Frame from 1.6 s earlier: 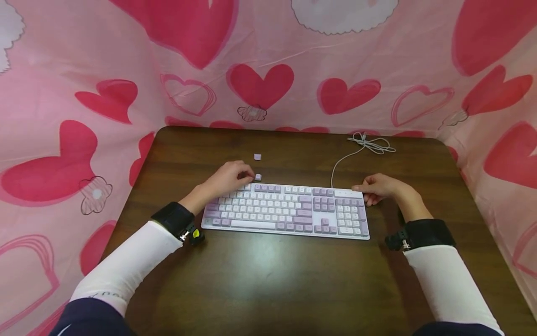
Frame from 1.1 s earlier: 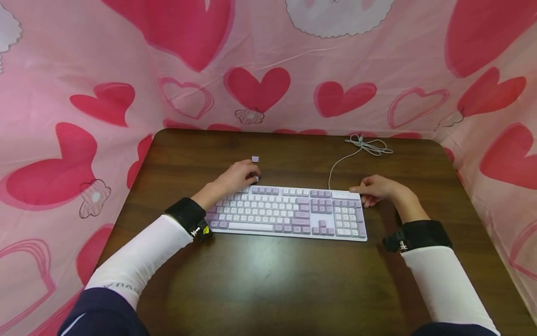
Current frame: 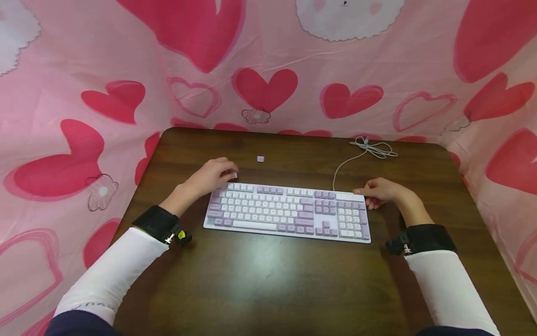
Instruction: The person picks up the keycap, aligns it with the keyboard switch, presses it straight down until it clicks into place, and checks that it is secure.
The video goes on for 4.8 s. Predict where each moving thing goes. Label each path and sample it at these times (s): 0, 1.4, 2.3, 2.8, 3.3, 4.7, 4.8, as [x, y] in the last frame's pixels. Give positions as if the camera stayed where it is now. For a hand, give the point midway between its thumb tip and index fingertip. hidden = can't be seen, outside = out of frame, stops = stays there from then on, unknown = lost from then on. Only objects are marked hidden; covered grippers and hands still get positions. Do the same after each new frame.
purple keycap: [235, 175] [219, 185] stops
left hand: [235, 175] [218, 188] [218, 188] [218, 187] [218, 187] [225, 180] [230, 177]

